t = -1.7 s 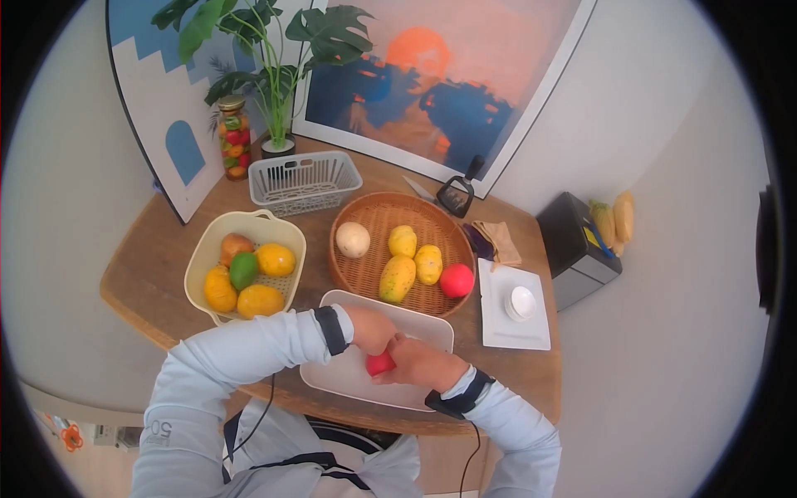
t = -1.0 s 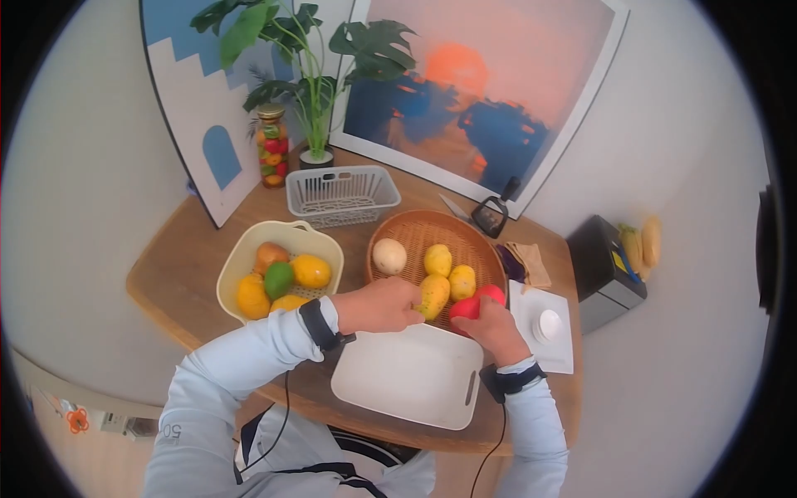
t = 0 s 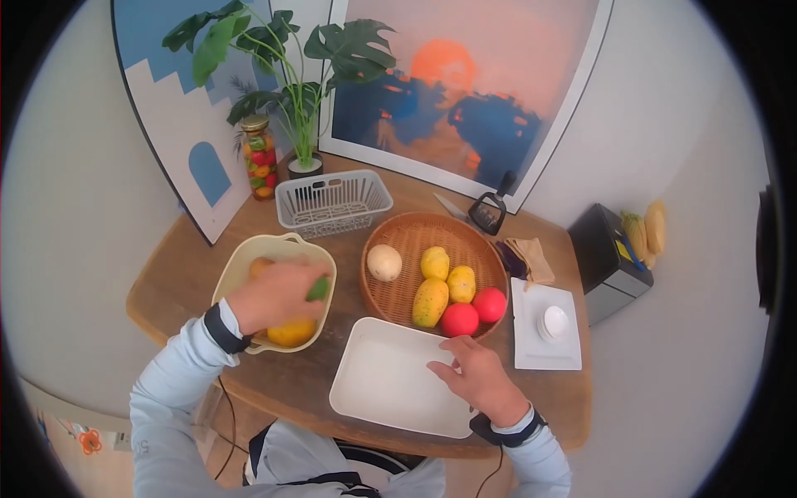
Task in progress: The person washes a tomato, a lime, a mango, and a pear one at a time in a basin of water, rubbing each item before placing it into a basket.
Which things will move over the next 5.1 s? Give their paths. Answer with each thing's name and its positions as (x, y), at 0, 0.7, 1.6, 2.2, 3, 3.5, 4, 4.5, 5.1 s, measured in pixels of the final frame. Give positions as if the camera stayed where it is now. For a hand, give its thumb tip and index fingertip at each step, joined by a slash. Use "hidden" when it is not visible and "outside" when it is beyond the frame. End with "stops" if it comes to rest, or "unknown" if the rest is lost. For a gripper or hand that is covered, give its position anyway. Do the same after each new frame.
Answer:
green lime: (315, 289) (427, 378) (423, 373) (433, 376) (435, 374) (428, 380) (426, 383) (430, 380) (432, 378)
left hand: (320, 314)/(326, 280) (416, 376)/(416, 372) (405, 389)/(410, 370) (415, 392)/(413, 379) (415, 397)/(415, 379) (410, 392)/(419, 371) (408, 397)/(426, 364) (411, 396)/(415, 378) (415, 389)/(416, 375)
right hand: (435, 367)/(446, 351) (426, 403)/(438, 374) (417, 388)/(420, 365) (424, 381)/(430, 363) (425, 391)/(428, 363) (424, 389)/(425, 359) (425, 395)/(426, 372) (421, 394)/(423, 367) (423, 385)/(427, 363)

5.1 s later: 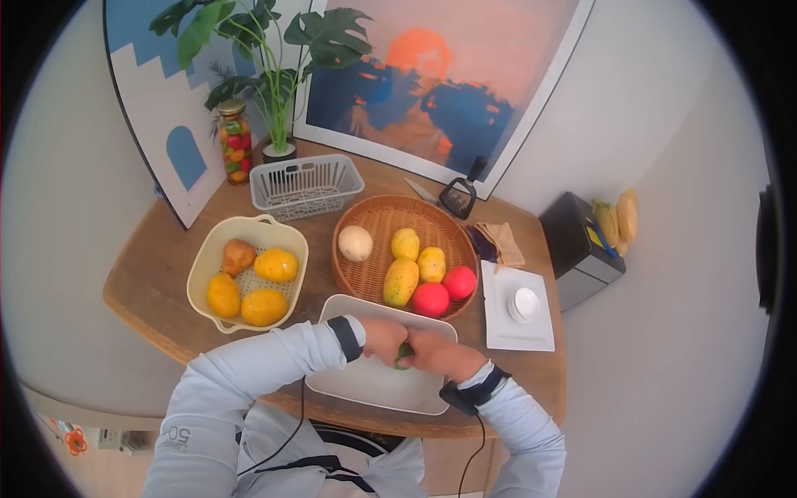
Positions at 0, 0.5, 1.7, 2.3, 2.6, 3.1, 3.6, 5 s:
green lime: (405, 355) (403, 357) (405, 360) (402, 362) (399, 367) (421, 327) (424, 240) (426, 236)
left hand: (388, 367)/(389, 353) (388, 373)/(393, 360) (393, 375)/(391, 366) (387, 373)/(388, 357) (384, 378)/(390, 362) (426, 338)/(410, 333) (427, 206)/(423, 233) (437, 228)/(423, 228)
right hand: (396, 362)/(399, 341) (397, 376)/(398, 355) (404, 377)/(401, 350) (402, 377)/(402, 347) (400, 382)/(399, 357) (416, 345)/(420, 328) (435, 217)/(424, 242) (446, 226)/(431, 237)

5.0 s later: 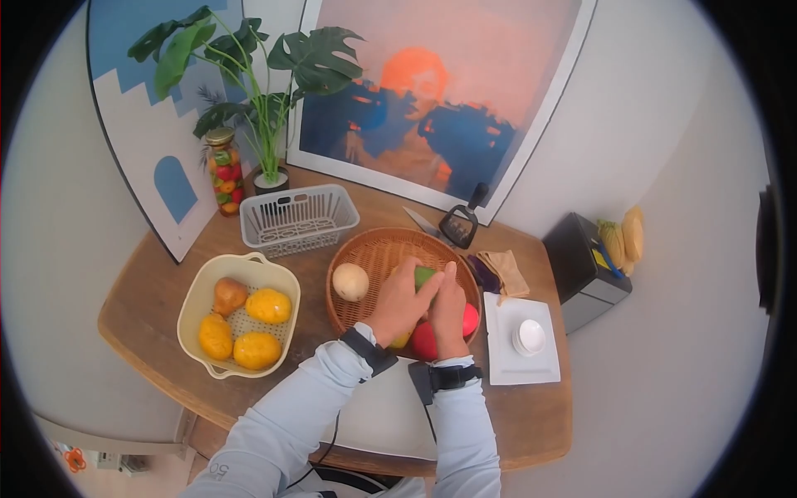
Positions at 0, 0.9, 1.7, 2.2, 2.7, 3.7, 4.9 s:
left hand: (436, 271)/(421, 269) (429, 266)/(426, 272) (417, 255)/(422, 258) (419, 262)/(414, 274) (426, 266)/(415, 275) (431, 268)/(423, 275) (437, 271)/(429, 278)
right hand: (445, 266)/(430, 276) (434, 270)/(433, 270) (423, 268)/(422, 275) (422, 274)/(426, 269) (432, 271)/(428, 273) (441, 267)/(433, 276) (451, 263)/(444, 270)

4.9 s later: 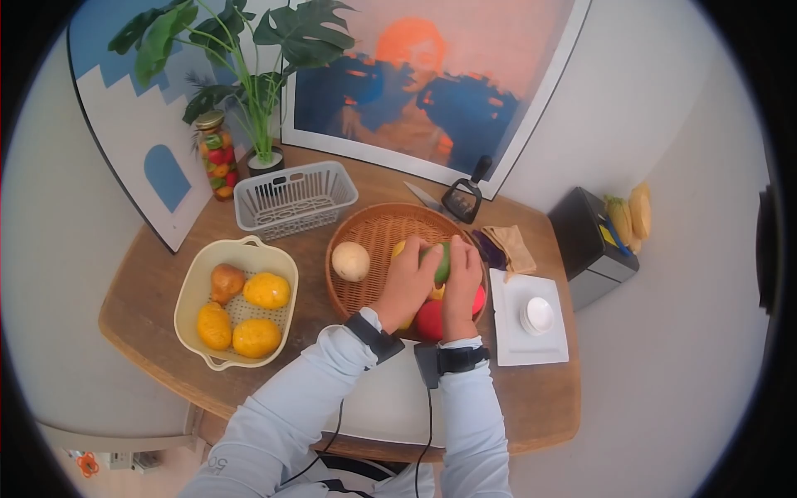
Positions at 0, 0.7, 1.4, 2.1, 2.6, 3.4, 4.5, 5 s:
left hand: (440, 250)/(432, 257) (434, 243)/(431, 253) (422, 239)/(429, 249) (431, 244)/(438, 255) (427, 245)/(436, 258) (434, 255)/(436, 254) (436, 250)/(432, 239) (436, 257)/(432, 244)
right hand: (455, 240)/(447, 248) (448, 243)/(440, 246) (432, 246)/(442, 239) (462, 245)/(443, 251) (449, 243)/(449, 242) stops

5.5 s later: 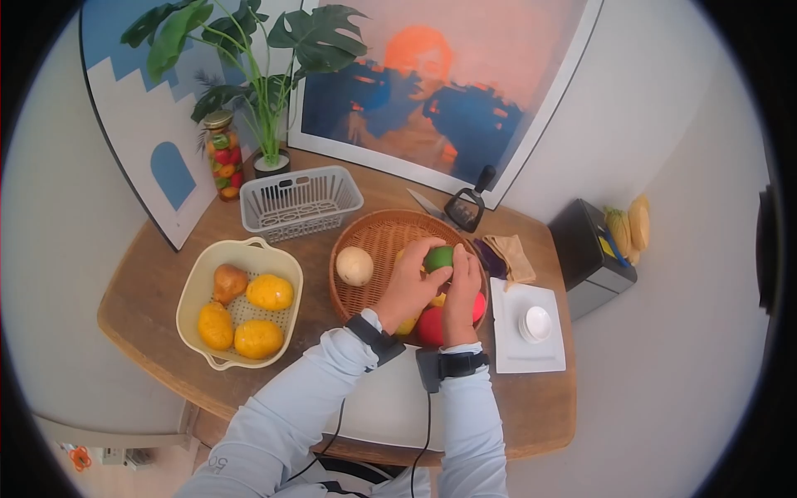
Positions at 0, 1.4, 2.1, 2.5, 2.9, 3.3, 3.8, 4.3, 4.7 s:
left hand: (447, 259)/(440, 247) (447, 261)/(444, 249) (445, 257)/(440, 245) (445, 260)/(439, 244) (443, 259)/(439, 245) (437, 250)/(434, 247) (430, 245)/(433, 253) (434, 251)/(432, 249) (437, 251)/(437, 263)
right hand: (459, 248)/(453, 251) (461, 249)/(458, 249) (458, 250)/(455, 251) (462, 251)/(457, 250) (459, 249)/(457, 245) (462, 249)/(454, 249) (435, 256)/(439, 249) (440, 253)/(449, 243) (449, 252)/(448, 251)

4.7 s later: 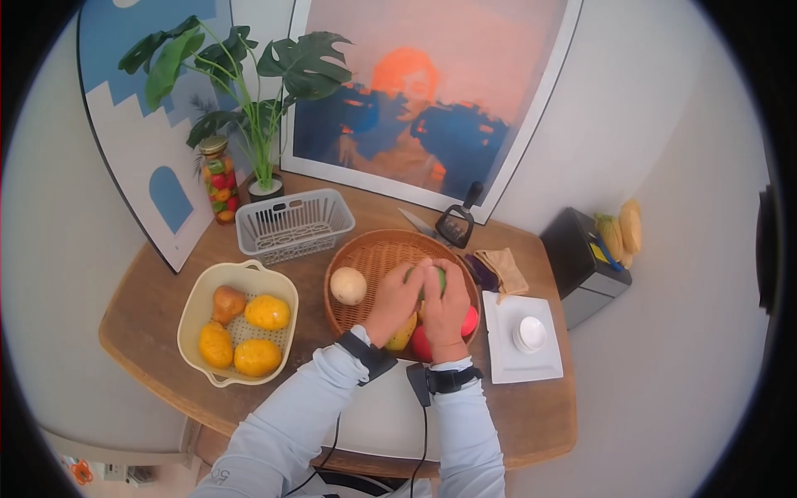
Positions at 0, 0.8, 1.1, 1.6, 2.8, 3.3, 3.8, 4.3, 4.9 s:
left hand: (425, 268)/(426, 279) (441, 278)/(425, 264) (415, 261)/(423, 260) (428, 267)/(431, 267) (442, 276)/(432, 275) (439, 277)/(432, 271) (433, 269)/(434, 278) (434, 266)/(432, 270) (426, 269)/(426, 276)
right hand: (436, 268)/(435, 267) (453, 265)/(432, 279) (423, 267)/(424, 267) (436, 267)/(437, 264) (441, 267)/(441, 271) (445, 266)/(443, 269) (445, 268)/(445, 270) (443, 266)/(445, 268) (435, 266)/(436, 267)

